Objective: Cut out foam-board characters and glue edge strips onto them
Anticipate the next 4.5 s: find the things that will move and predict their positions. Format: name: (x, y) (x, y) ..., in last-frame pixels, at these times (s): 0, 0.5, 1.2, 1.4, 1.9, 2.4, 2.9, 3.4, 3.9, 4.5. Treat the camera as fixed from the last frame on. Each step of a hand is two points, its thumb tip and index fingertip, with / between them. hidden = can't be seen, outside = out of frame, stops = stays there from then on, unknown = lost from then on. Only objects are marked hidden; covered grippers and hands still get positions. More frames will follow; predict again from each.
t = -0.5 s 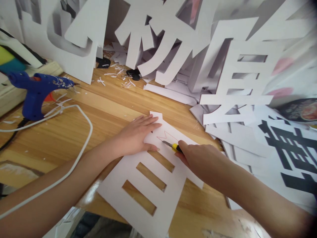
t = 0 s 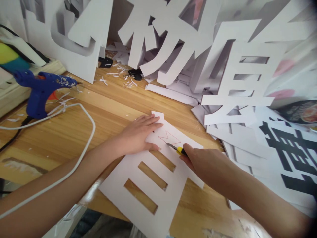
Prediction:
white foam-board character with three slots and a red outline: (158, 167) (158, 167) (158, 167) (158, 167) (158, 167) (158, 167) (158, 167) (158, 167) (148, 160) (139, 164)
yellow and black utility knife: (182, 151) (189, 152) (174, 144) (173, 143) (180, 148) (184, 155) (198, 160) (200, 149) (196, 154) (184, 162)
right hand: (185, 155)/(193, 162) (185, 155)/(193, 160) (173, 147)/(180, 151) (172, 147)/(179, 150) (180, 152)/(189, 158) (184, 158)/(193, 163) (194, 163)/(203, 170) (194, 156)/(196, 148) (189, 163)/(196, 159) (183, 167)/(187, 170)

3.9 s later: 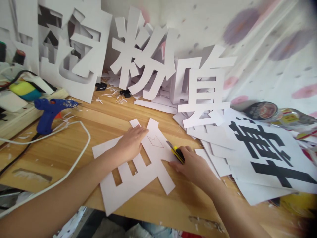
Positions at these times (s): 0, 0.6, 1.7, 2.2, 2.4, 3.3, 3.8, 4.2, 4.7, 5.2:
white foam-board character with three slots and a red outline: (139, 162) (131, 166) stops
yellow and black utility knife: (178, 152) (168, 159) (166, 160) (166, 160) (166, 161) (166, 161) (168, 163) (171, 166) (174, 168) (178, 171)
left hand: (139, 141)/(148, 132) (152, 164)/(154, 138) unknown
right hand: (173, 160)/(179, 156) (167, 163)/(171, 166) (165, 163)/(171, 167) (166, 163)/(170, 167) (169, 166)/(170, 167) (170, 165)/(174, 170) (173, 166)/(176, 171) (177, 169)/(177, 172) (180, 173)/(181, 174) (179, 173)/(182, 174)

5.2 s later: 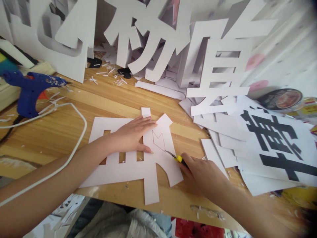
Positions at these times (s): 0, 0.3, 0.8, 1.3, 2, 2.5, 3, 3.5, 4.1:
white foam-board character with three slots and a red outline: (131, 155) (131, 155) (131, 155) (131, 155) (131, 155) (131, 155) (131, 155) (135, 158) (141, 161)
yellow and black utility knife: (181, 161) (171, 153) (170, 150) (170, 151) (170, 150) (178, 157) (179, 158) (189, 148) (185, 143)
right hand: (182, 163)/(185, 165) (172, 156)/(177, 159) (170, 154)/(176, 157) (170, 154)/(175, 158) (172, 153)/(180, 159) (182, 162)/(186, 166) (180, 163)/(185, 165) (184, 153)/(190, 155) (179, 154)/(181, 141)

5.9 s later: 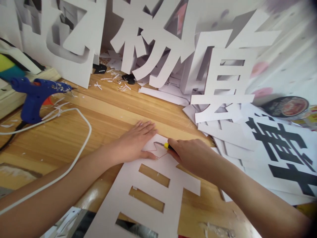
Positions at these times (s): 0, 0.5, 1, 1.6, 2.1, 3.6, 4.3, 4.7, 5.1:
yellow and black utility knife: (168, 146) (170, 147) (171, 148) (173, 149) (177, 151) (186, 158) (173, 148) (171, 148) (169, 147)
right hand: (172, 150)/(177, 152) (173, 150)/(177, 151) (175, 151)/(179, 153) (177, 153)/(182, 154) (181, 154)/(186, 156) (191, 159)/(195, 163) (172, 152)/(179, 154) (171, 150)/(177, 153) (171, 150)/(176, 153)

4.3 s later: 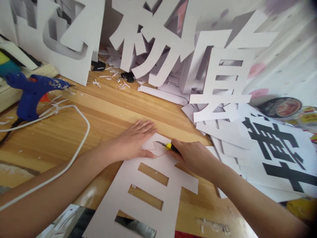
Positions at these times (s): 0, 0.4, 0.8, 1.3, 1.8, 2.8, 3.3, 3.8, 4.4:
white foam-board character with three slots and a red outline: (150, 184) (150, 184) (150, 184) (150, 184) (150, 184) (143, 194) (140, 197) stops
yellow and black utility knife: (171, 147) (169, 146) (167, 145) (172, 148) (182, 155) (172, 158) (165, 159) stops
right hand: (170, 150)/(177, 152) (170, 149)/(175, 151) (170, 148)/(175, 151) (176, 151)/(181, 153) (183, 156)/(191, 159) (171, 160)/(178, 162) (165, 161)/(171, 163) stops

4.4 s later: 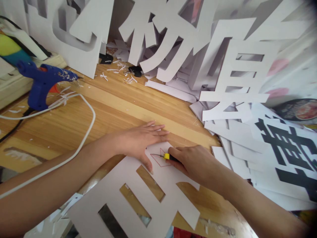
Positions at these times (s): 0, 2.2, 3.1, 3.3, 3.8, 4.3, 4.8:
yellow and black utility knife: (169, 157) hidden (176, 162) (173, 160) (170, 159) (168, 159) (175, 161)

